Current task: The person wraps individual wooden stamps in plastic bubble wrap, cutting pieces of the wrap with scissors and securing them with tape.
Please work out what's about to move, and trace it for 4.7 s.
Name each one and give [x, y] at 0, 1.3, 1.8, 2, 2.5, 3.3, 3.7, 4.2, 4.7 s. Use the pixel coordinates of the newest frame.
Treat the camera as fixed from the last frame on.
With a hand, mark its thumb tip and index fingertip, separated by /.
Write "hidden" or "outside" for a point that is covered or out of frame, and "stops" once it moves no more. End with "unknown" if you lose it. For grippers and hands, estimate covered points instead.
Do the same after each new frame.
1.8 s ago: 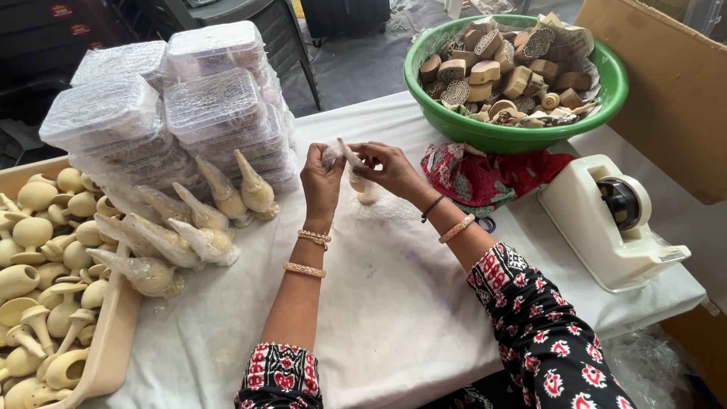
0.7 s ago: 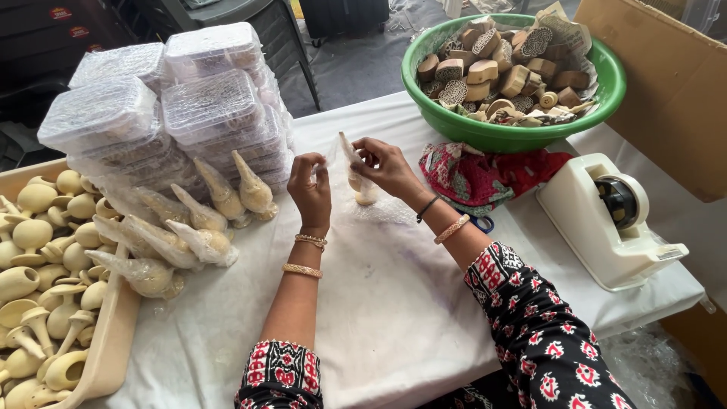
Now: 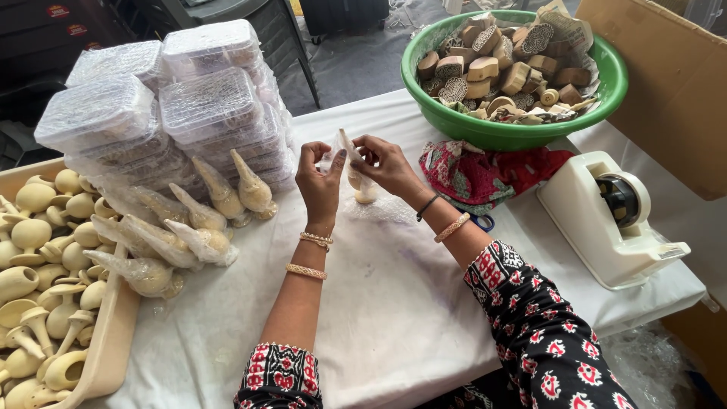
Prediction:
pointed cream wooden piece: [358, 170] [357, 170] [357, 169] [359, 167] [360, 164] [364, 161] [355, 169] [349, 179] [348, 183]
clear bubble wrap sheet: [370, 195] [371, 196] [375, 200] [379, 201] [383, 201] [386, 199] [374, 201] [363, 202] [358, 204]
left hand: [344, 149]/[327, 150] [341, 153]/[329, 150] [349, 165]/[348, 159] [358, 170]/[357, 157] [360, 174]/[357, 152] [371, 185]/[369, 176] [349, 164]/[344, 141] [336, 150]/[335, 131] [337, 156]/[340, 153]
right hand: [352, 164]/[349, 147] [351, 163]/[350, 147] [351, 163]/[350, 147] [356, 162]/[353, 146] [366, 160]/[359, 140] [365, 150]/[363, 142] [354, 161]/[350, 151] [344, 168]/[343, 155] [342, 170]/[346, 163]

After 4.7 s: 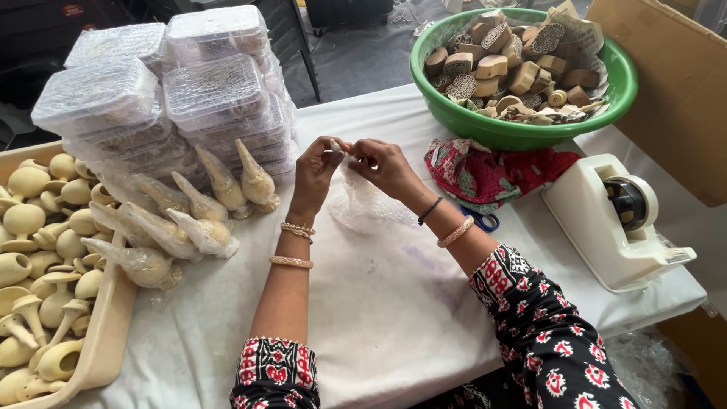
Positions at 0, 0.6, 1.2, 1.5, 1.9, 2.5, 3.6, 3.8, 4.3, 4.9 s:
left hand: [345, 150]/[348, 147] [356, 150]/[353, 142] [358, 150]/[356, 144] [353, 146]/[351, 145] [353, 145]/[349, 146] [352, 138]/[345, 151] [349, 143]/[353, 142] [353, 144]/[352, 146] [363, 158]/[350, 143] [366, 167]/[354, 147]

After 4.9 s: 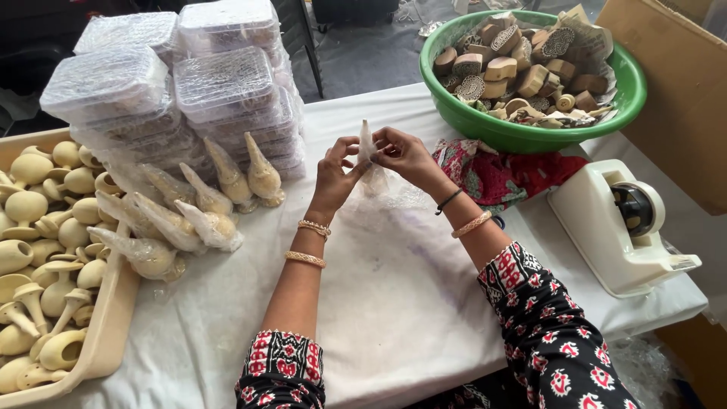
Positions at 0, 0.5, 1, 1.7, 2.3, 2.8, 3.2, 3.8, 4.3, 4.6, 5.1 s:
clear bubble wrap sheet: [378, 190] [377, 186] [376, 194] [377, 193] [379, 189] [386, 185] [387, 185] [383, 182] [388, 184] stops
strip of clear tape: hidden hidden hidden hidden hidden hidden hidden hidden [666, 241] [681, 229] [680, 255]
left hand: [373, 162]/[362, 142] [354, 173]/[355, 161] [372, 159]/[367, 141] [373, 160]/[370, 146] [378, 159]/[367, 152] [373, 156]/[362, 153] stops
right hand: [370, 157]/[369, 143] [372, 157]/[371, 141] [371, 160]/[378, 147] [378, 154]/[378, 155] [376, 161]/[379, 153] [376, 163]/[378, 156] [425, 130]/[426, 121] [680, 223]/[686, 216] [683, 235]/[685, 241] [698, 247]/[697, 241] [697, 279]/[710, 268]

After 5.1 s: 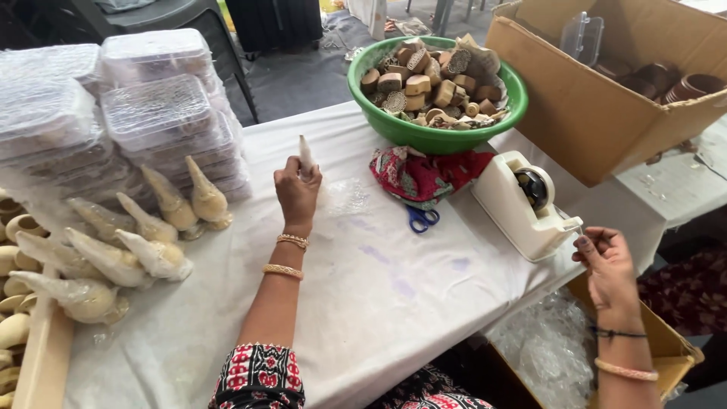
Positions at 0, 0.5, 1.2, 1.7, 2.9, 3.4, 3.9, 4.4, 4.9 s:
strip of clear tape: [569, 222] [488, 236] [313, 164] [313, 166] [315, 171] [315, 173] [309, 173] hidden hidden
right hand: [583, 238]/[590, 229] [489, 242]/[487, 235] [315, 171]/[319, 163] [314, 171]/[321, 160] [320, 167]/[319, 165] [321, 171]/[319, 168] [316, 172]/[313, 168] [311, 167]/[307, 165] [313, 168]/[309, 156]

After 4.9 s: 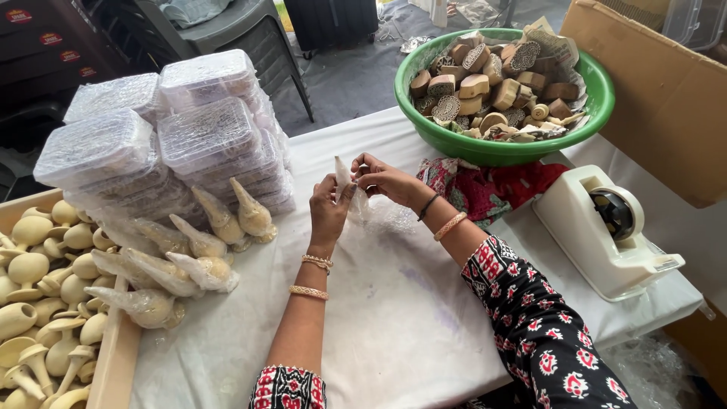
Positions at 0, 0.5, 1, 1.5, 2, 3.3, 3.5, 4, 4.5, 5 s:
pointed cream wooden piece: [350, 190] [322, 186] [326, 185] [325, 184] [329, 181] [318, 193] [314, 194] [316, 196] [314, 193] [334, 178]
clear bubble wrap sheet: [370, 209] [349, 203] [348, 202] [351, 200] [339, 193] [340, 215] [331, 213] [331, 214] [323, 204] [339, 197]
left hand: [357, 184]/[351, 181] [330, 176]/[324, 180] [332, 173]/[328, 175] [330, 174]/[327, 174] [346, 183]/[323, 170] [312, 188]/[310, 173] [310, 194]/[311, 178] [310, 198]/[311, 180] [313, 191]/[308, 174] [315, 180]/[313, 163]
right hand: [358, 181]/[354, 169] [348, 198]/[350, 190] [356, 201]/[359, 202] [357, 185]/[363, 179] [344, 193]/[342, 185] [348, 197]/[339, 194] [346, 196]/[330, 192] [341, 207]/[326, 186] [329, 190]/[321, 177] [340, 189]/[325, 175]

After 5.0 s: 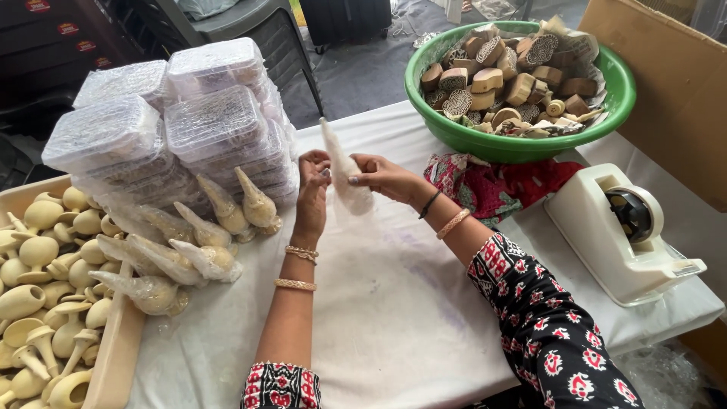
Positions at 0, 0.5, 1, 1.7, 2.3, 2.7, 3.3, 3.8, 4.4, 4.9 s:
pointed cream wooden piece: [344, 170] [366, 158] [368, 158] [369, 161] [368, 164] [373, 153] [370, 155] [365, 164] [364, 175] [362, 178]
clear bubble wrap sheet: [349, 189] [361, 179] [361, 179] [362, 181] [361, 184] [366, 173] [368, 172] [368, 185] stops
left hand: [326, 171]/[323, 155] [341, 179]/[336, 177] [339, 175]/[338, 177] [346, 179]/[348, 175] [352, 216]/[343, 215] [353, 194]/[342, 187] [330, 175]/[337, 172] [350, 182]/[354, 172] [381, 202]/[366, 187] [381, 203]/[362, 190]
right hand: [350, 181]/[336, 167] [370, 163]/[356, 152] [371, 167]/[361, 152] [372, 170]/[361, 153] [372, 173]/[363, 159] [375, 163]/[367, 148] [372, 164]/[366, 150] [369, 172]/[358, 158] [368, 195]/[364, 159] [375, 200]/[363, 182]

